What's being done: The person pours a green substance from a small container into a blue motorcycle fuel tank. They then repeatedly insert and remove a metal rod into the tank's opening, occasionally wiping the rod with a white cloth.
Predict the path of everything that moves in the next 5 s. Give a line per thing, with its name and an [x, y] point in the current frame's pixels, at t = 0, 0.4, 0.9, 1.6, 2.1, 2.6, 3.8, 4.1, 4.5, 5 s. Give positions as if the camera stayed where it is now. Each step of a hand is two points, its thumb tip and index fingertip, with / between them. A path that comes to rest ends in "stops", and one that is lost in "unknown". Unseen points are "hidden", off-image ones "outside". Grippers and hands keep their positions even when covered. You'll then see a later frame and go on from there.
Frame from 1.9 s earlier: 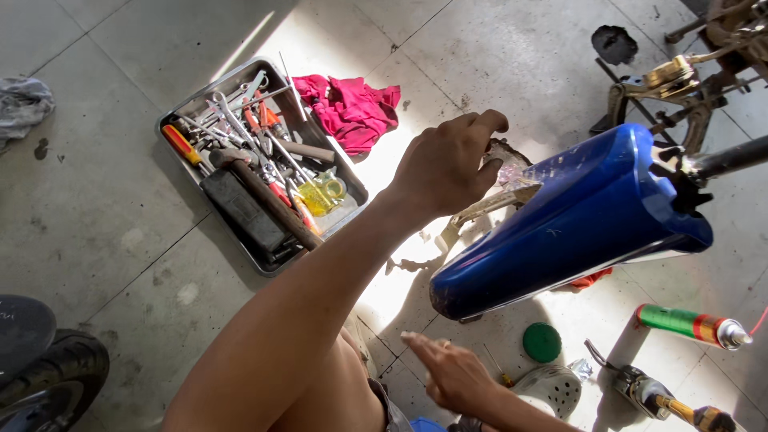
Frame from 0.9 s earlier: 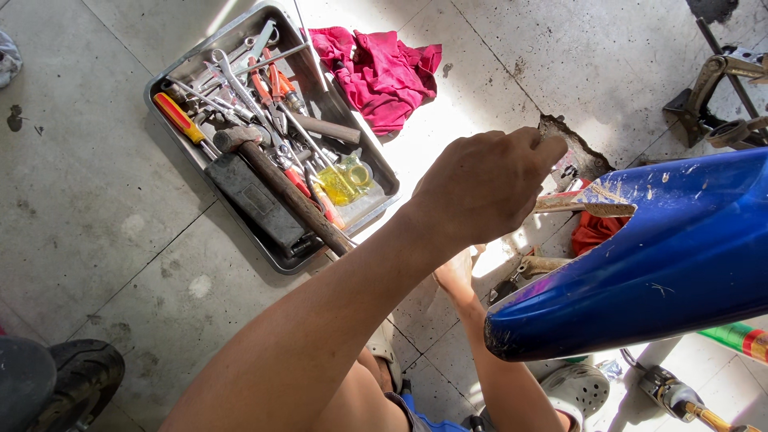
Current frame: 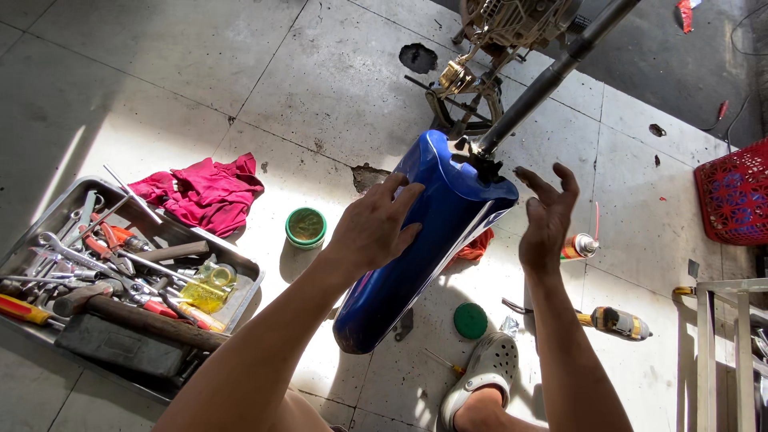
left hand: [415, 231]/[420, 194] [403, 231]/[402, 189] [380, 221]/[375, 186] [302, 227]/[304, 188] [297, 230]/[293, 191] [298, 231]/[297, 195] [397, 246]/[414, 196] [387, 243]/[403, 193] stops
right hand: [530, 206]/[555, 171] [494, 197]/[507, 156] [557, 250]/[568, 230] [311, 323]/[315, 309] [300, 314]/[303, 321] [299, 308]/[307, 312] [538, 164]/[545, 154] [513, 172]/[542, 152] [521, 179]/[546, 154] [466, 198]/[510, 157]

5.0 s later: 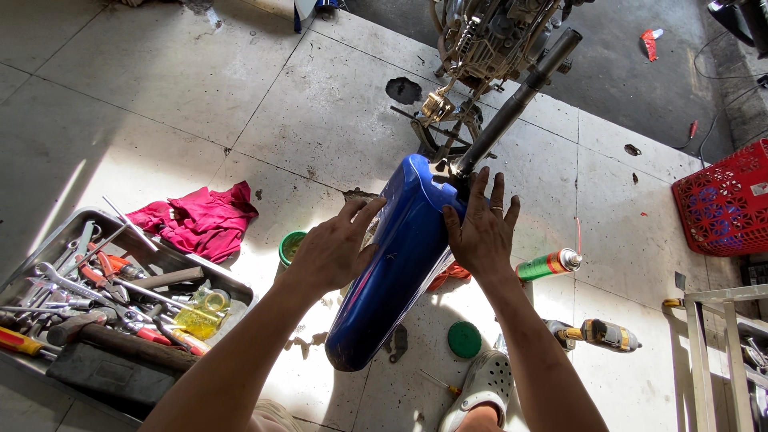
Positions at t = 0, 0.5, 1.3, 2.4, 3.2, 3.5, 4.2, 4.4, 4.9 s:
left hand: [372, 253]/[383, 206] [369, 253]/[378, 206] [365, 252]/[374, 205] [254, 263]/[255, 243] [260, 264]/[260, 240] [266, 263]/[267, 239] [271, 264]/[270, 241] [271, 264]/[273, 240] [334, 262]/[334, 230]
right hand: [445, 213]/[483, 174] [457, 212]/[494, 175] [453, 214]/[489, 174] [299, 341]/[309, 303] [291, 348]/[306, 308] [303, 344]/[325, 298] [283, 350]/[296, 315] [293, 339]/[315, 302] [446, 316]/[443, 310]

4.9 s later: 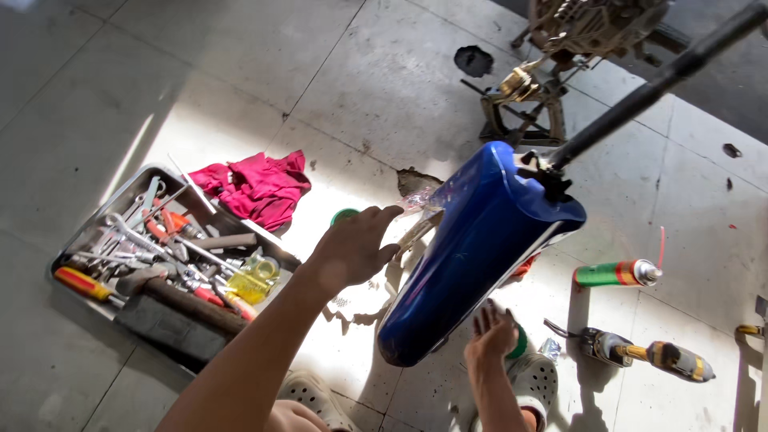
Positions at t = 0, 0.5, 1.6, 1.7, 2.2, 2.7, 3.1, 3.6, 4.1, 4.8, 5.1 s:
left hand: [398, 253]/[400, 217] [500, 277]/[493, 213] [436, 233]/[428, 177] [411, 218]/[400, 161] [358, 221]/[334, 164] [352, 226]/[325, 167] [357, 221]/[333, 166] [382, 224]/[375, 162] [401, 227]/[406, 165] [363, 305]/[362, 300] [365, 311]/[362, 307]
right hand: [501, 318]/[498, 310] [601, 208]/[639, 170] [483, 323]/[496, 310] [420, 347]/[409, 344] [351, 323]/[351, 328] [328, 324]/[327, 322] [352, 329]/[353, 335] [386, 336]/[391, 306] [379, 307]/[375, 295] [401, 292]/[382, 288] [404, 291]/[382, 288]

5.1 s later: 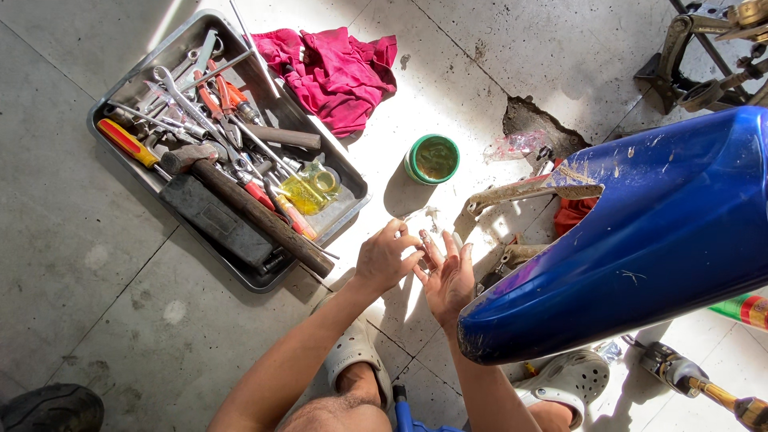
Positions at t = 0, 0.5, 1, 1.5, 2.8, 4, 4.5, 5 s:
blue motorcycle fender with fork and steering stem: [642, 240] [642, 240] [642, 240] [642, 240] [657, 250] [652, 237] [663, 236] [660, 236]
white cloth with small ball bearings: [425, 228] [418, 231] [419, 231] [421, 236] [434, 246] stops
left hand: [422, 256]/[419, 251] [414, 250]/[412, 247] [402, 250]/[401, 248] [392, 235]/[402, 235] [729, 283]/[737, 246] [714, 285]/[734, 254] [717, 287]/[739, 258] [715, 289]/[741, 256]
right hand: [475, 250]/[446, 235] [475, 248]/[443, 236] [479, 251]/[447, 239] [493, 271]/[459, 256] outside outside outside outside

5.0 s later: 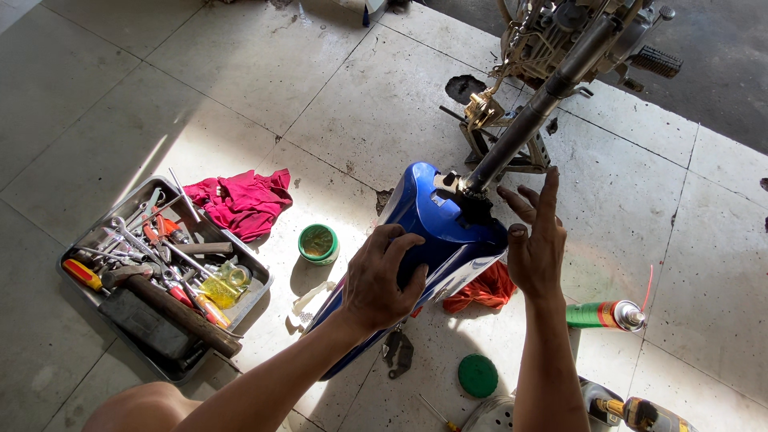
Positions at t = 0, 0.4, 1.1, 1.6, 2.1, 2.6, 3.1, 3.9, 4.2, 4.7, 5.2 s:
blue motorcycle fender with fork and steering stem: [414, 252] [414, 254] [421, 275] stops
white cloth with small ball bearings: [311, 306] [311, 306] [311, 306] [326, 318] [326, 317] [329, 321] [332, 327] [329, 324] [328, 322] [331, 323] [335, 324]
left hand: [423, 272]/[423, 246] [423, 273]/[422, 247] [262, 296]/[263, 281] [305, 351]/[301, 345] [305, 350]/[301, 345] [309, 352]/[305, 346] [308, 354]/[305, 347] [309, 342]/[309, 345] [316, 342]/[315, 343] [317, 343]/[318, 341] [325, 345]/[327, 343]
right hand: [516, 238]/[553, 175] [503, 235]/[536, 175] [304, 426]/[298, 389] [325, 336]/[345, 297] [332, 343]/[344, 308] [331, 348]/[342, 315] [350, 339]/[374, 302] [334, 347]/[360, 308] [317, 342]/[339, 308] [315, 348]/[335, 310] [318, 356]/[323, 317]

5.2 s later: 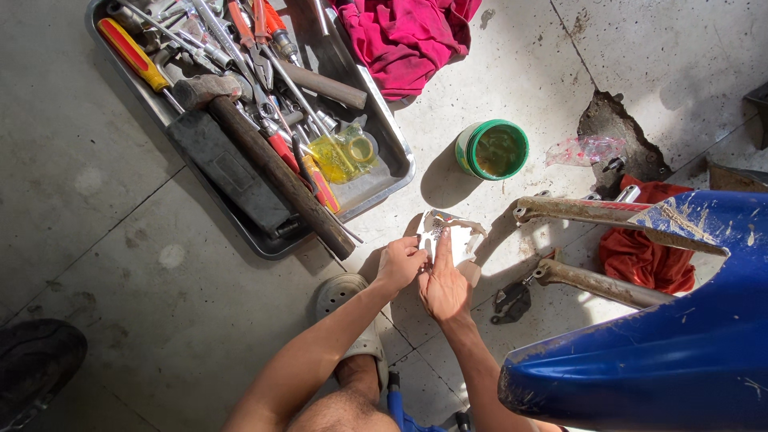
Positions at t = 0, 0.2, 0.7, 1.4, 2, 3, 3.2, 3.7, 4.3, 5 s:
blue motorcycle fender with fork and steering stem: [708, 326] [708, 326] [708, 326] [708, 326] [708, 326] [708, 326] [708, 326] outside outside outside
white cloth with small ball bearings: [450, 241] [451, 241] [449, 242] [448, 241] [447, 242] [462, 258] [462, 258] hidden hidden hidden
left hand: [429, 257]/[425, 249] [427, 257]/[422, 248] [424, 257]/[421, 249] [431, 255]/[444, 254] [421, 252]/[439, 248] [436, 251]/[446, 237] [510, 259]/[526, 234] outside outside outside
right hand: [426, 275]/[447, 234] [434, 282]/[450, 236] [443, 281]/[486, 244] [450, 285]/[485, 246] [450, 282]/[484, 245] [544, 309]/[544, 297] outside outside outside outside

